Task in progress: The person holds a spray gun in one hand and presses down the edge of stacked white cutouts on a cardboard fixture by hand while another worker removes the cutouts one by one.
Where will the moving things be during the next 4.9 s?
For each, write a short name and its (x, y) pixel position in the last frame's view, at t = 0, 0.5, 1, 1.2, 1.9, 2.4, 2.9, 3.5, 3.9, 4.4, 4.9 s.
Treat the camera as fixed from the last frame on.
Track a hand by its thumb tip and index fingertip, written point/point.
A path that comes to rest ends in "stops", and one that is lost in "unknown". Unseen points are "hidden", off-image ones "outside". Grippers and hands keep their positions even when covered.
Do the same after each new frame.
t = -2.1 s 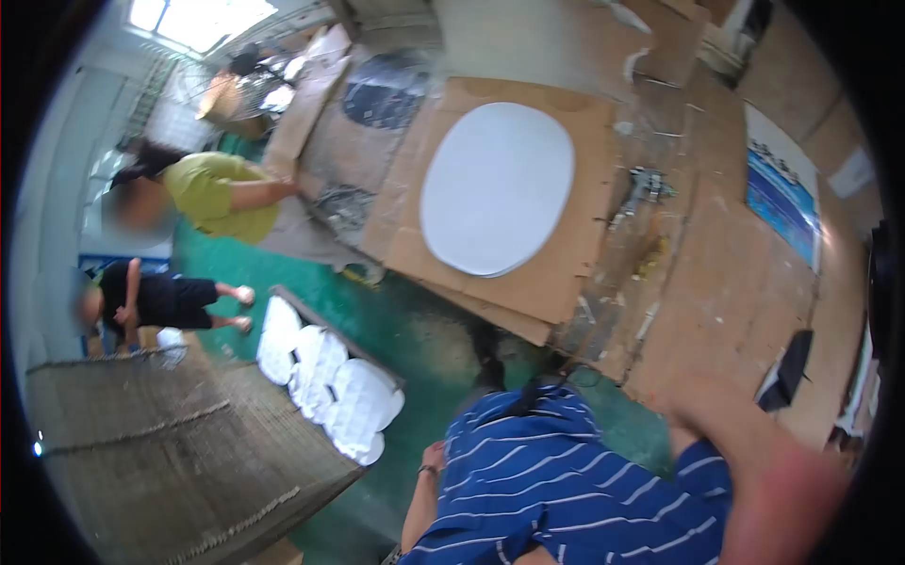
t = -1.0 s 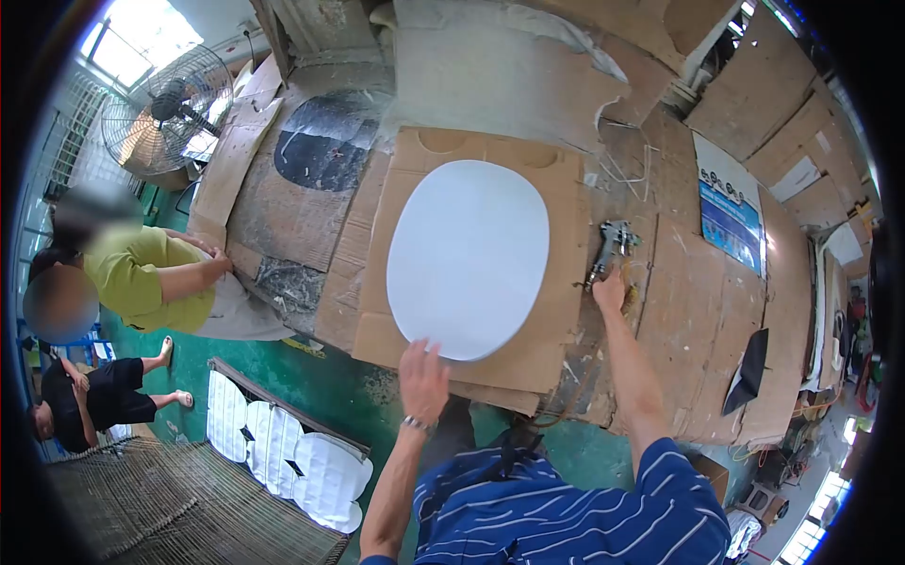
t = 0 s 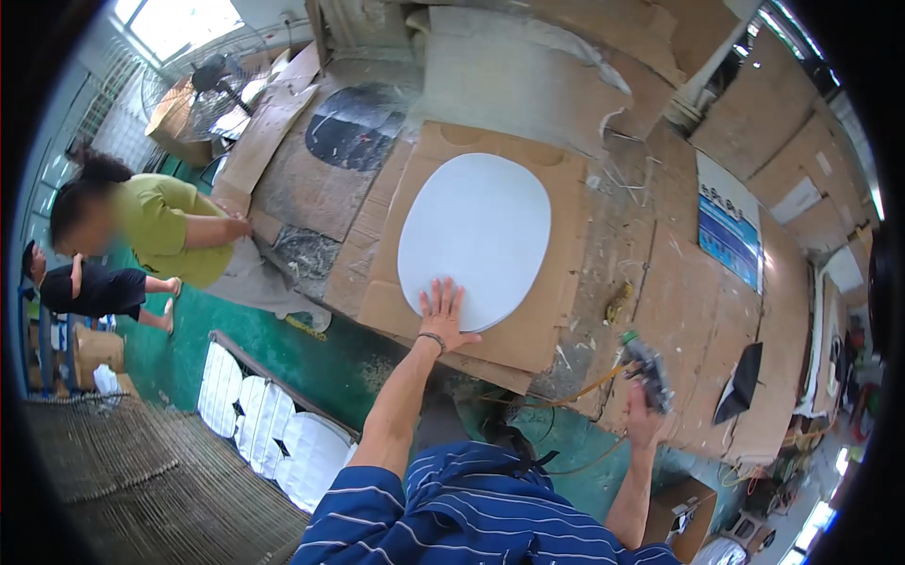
metal spray gun with green nozzle: (646, 370) (566, 487) (552, 509) (534, 514) (514, 501) (540, 475) (541, 476) (565, 475) (564, 486) (580, 490) (601, 498)
left hand: (480, 341)/(458, 286) (426, 308)/(416, 312) (417, 300)/(412, 309) (418, 296)/(414, 304) (393, 368)/(394, 370) (381, 415)/(385, 416) (393, 399)/(393, 400) (393, 409)/(394, 409) (401, 399)/(400, 400) (424, 320)/(419, 312) (426, 319)/(414, 308)
right hand: (644, 382)/(635, 385) (556, 501)/(592, 459) (547, 528)/(568, 485) (534, 535)/(553, 492) (501, 516)/(527, 474) (527, 487)/(555, 443) (524, 493)/(549, 449) (552, 487)/(576, 446) (550, 501)/(572, 460) (568, 497)/(592, 462) (587, 508)/(611, 472)

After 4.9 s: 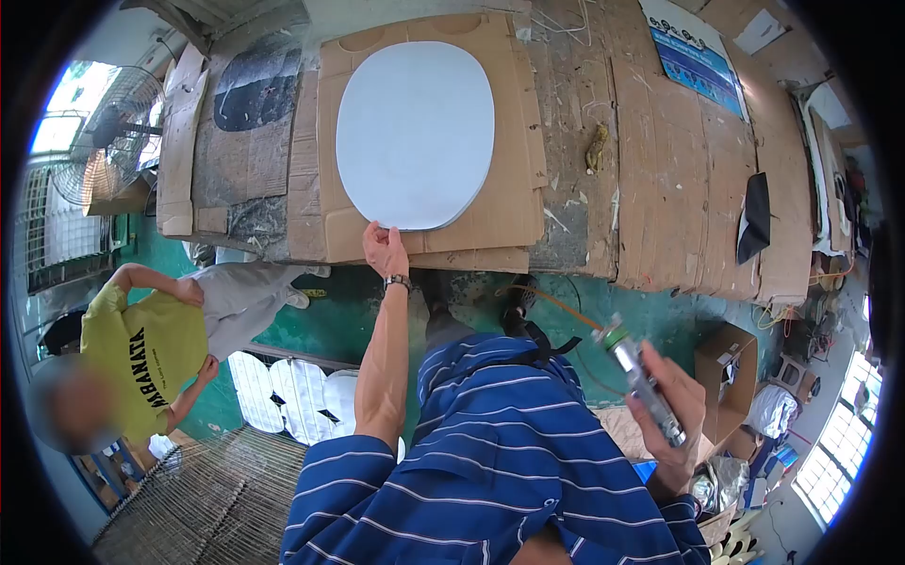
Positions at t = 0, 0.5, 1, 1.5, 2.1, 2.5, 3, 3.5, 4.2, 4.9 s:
metal spray gun with green nozzle: (642, 383) (618, 313) (583, 270) (579, 270) (615, 309) (593, 379) (563, 389) (596, 358) (587, 370) (621, 348)
left hand: (394, 230)/(378, 224) (438, 267)/(425, 249) (429, 271)/(418, 254) (446, 274)/(433, 261) (462, 277)/(457, 260) (452, 265)/(448, 250) (434, 263)/(433, 252) (431, 263)/(432, 258) (415, 320)/(416, 315) (414, 335)/(411, 333)
right hand: (629, 398)/(646, 345) (613, 328)/(622, 287) (581, 284)/(585, 276) (576, 286)/(584, 266) (610, 324)/(623, 283) (600, 404)/(601, 344) (556, 411)/(562, 350) (578, 369)/(600, 311) (581, 388)/(589, 330) (608, 361)/(627, 302)

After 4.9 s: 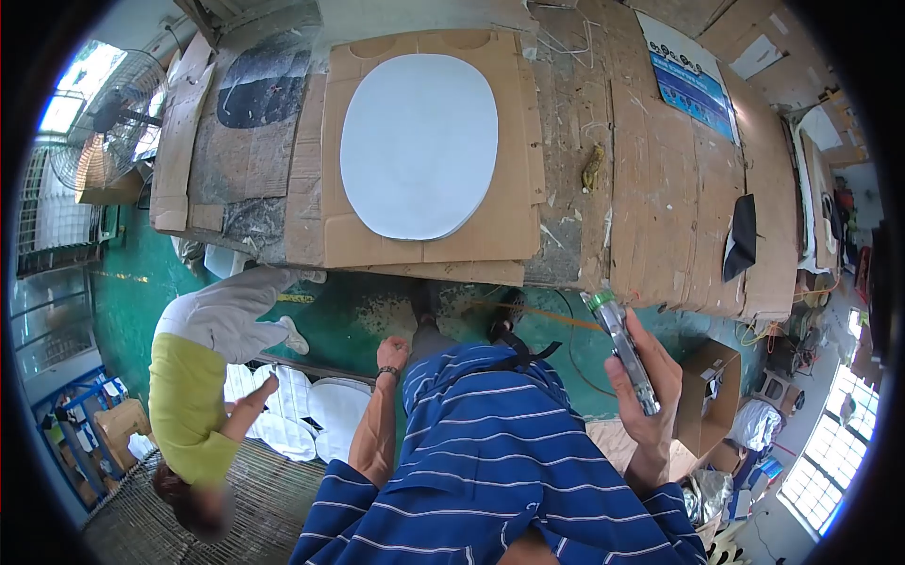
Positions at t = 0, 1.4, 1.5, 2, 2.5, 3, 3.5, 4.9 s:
metal spray gun with green nozzle: (624, 352) (619, 371) (616, 370) (617, 362) (591, 377) (565, 371) (554, 372) (595, 374)
left hand: (406, 344)/(404, 342) (452, 279)/(449, 264) (453, 280)/(449, 265) (470, 286)/(470, 270) (444, 272)/(438, 257) (457, 257)/(439, 218) (468, 252)/(445, 208) (404, 344)/(401, 340)
right hand: (610, 364)/(631, 309) (606, 383)/(621, 333) (604, 382)/(620, 331) (608, 379)/(623, 328) (601, 401)/(594, 336) (562, 392)/(564, 333) (551, 396)/(553, 336) (588, 384)/(598, 332)

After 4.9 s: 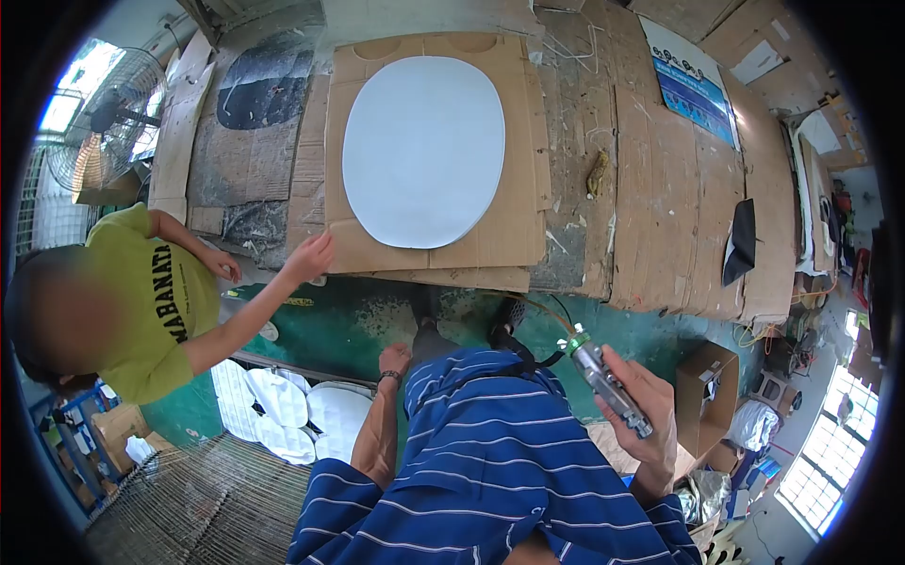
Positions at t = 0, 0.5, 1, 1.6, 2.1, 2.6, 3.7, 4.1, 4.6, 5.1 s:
metal spray gun with green nozzle: (609, 384) (640, 389) (632, 388) (618, 355) (586, 395) (574, 397) (616, 375) (641, 374) (645, 382) (636, 391)
left hand: (408, 349)/(404, 345) (419, 329)/(415, 320) (484, 293)/(485, 275) (485, 289)/(483, 274) (445, 274)/(431, 237) (427, 309)/(421, 297) (403, 346)/(399, 342) (412, 358)/(410, 357) (433, 318)/(429, 307) (468, 298)/(462, 278)
right hand: (602, 394)/(612, 344) (624, 404)/(645, 352) (623, 405)/(636, 349) (601, 400)/(597, 357) (582, 415)/(590, 361) (584, 421)/(578, 362) (609, 385)/(623, 335) (620, 394)/(637, 343) (629, 396)/(651, 347) (622, 406)/(644, 360)

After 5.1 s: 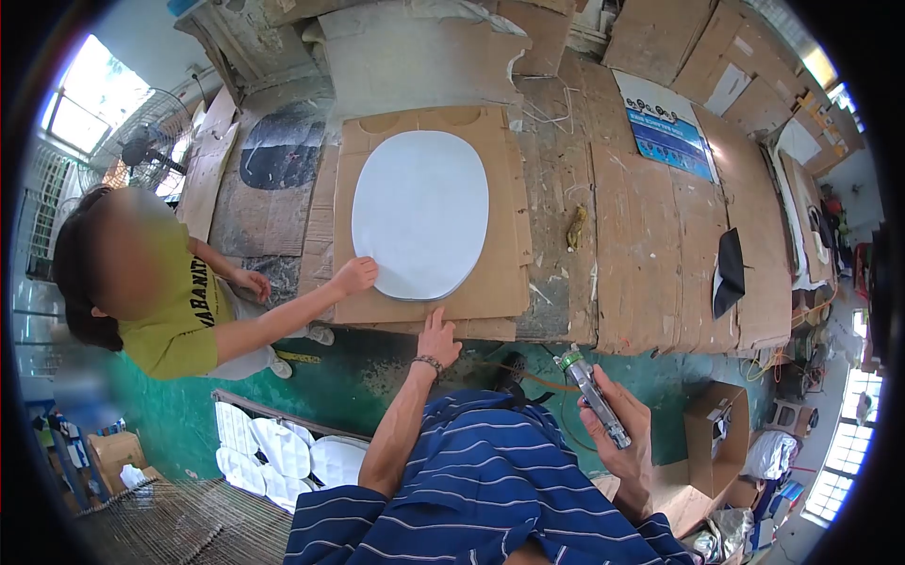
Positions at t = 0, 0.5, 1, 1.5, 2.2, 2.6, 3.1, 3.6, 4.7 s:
metal spray gun with green nozzle: (594, 397) (602, 398) (563, 404) (589, 362) (590, 369) (606, 374) (592, 358) (609, 384) hidden
left hand: (458, 345)/(453, 328) (459, 348)/(453, 333) (453, 349)/(452, 335) (411, 406)/(409, 405) (411, 391)/(410, 389) (414, 394)/(412, 393) (425, 333)/(421, 325) (428, 328)/(427, 319) (449, 349)/(439, 329)
right hand: (584, 414)/(595, 366) (596, 413)/(604, 369) (581, 424)/(562, 365) (585, 381)/(587, 326) (589, 377)/(596, 333) (592, 397)/(593, 349) (583, 372)/(591, 323) (600, 398)/(606, 354) (559, 332)/(562, 327)

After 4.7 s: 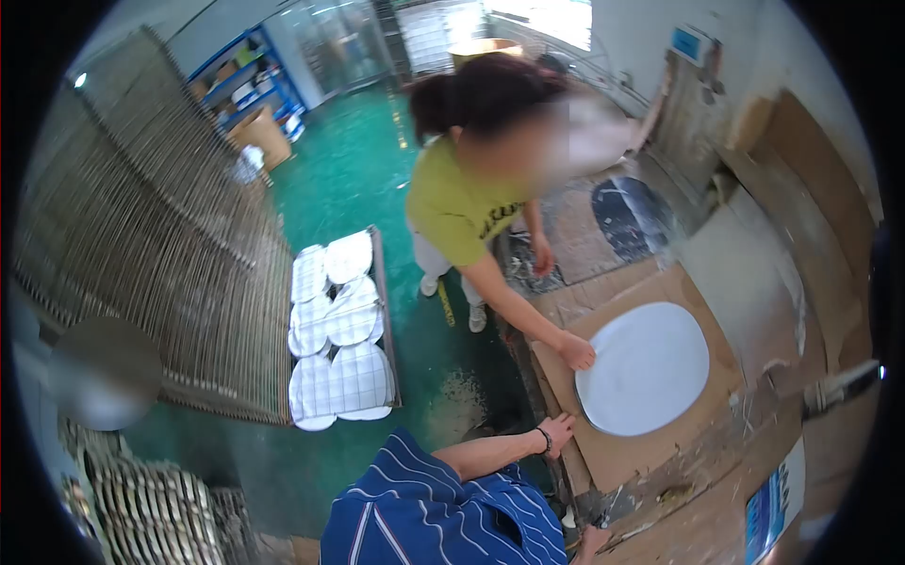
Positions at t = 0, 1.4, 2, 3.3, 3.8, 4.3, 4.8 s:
metal spray gun with green nozzle: hidden (611, 543) (640, 547) outside (621, 562) (622, 552) (613, 545)
left hand: (552, 451)/(564, 434) (565, 432)/(577, 423) (520, 427)/(525, 426) (543, 434)/(550, 431) (568, 455)/(583, 447) (570, 465)/(589, 455) (572, 447)/(603, 421)
right hand: (589, 526)/(593, 526) (594, 557)/(638, 525) (624, 549)/(663, 529) outside/(643, 555) outside/(641, 549) (607, 556)/(643, 539) (597, 545)/(633, 533)

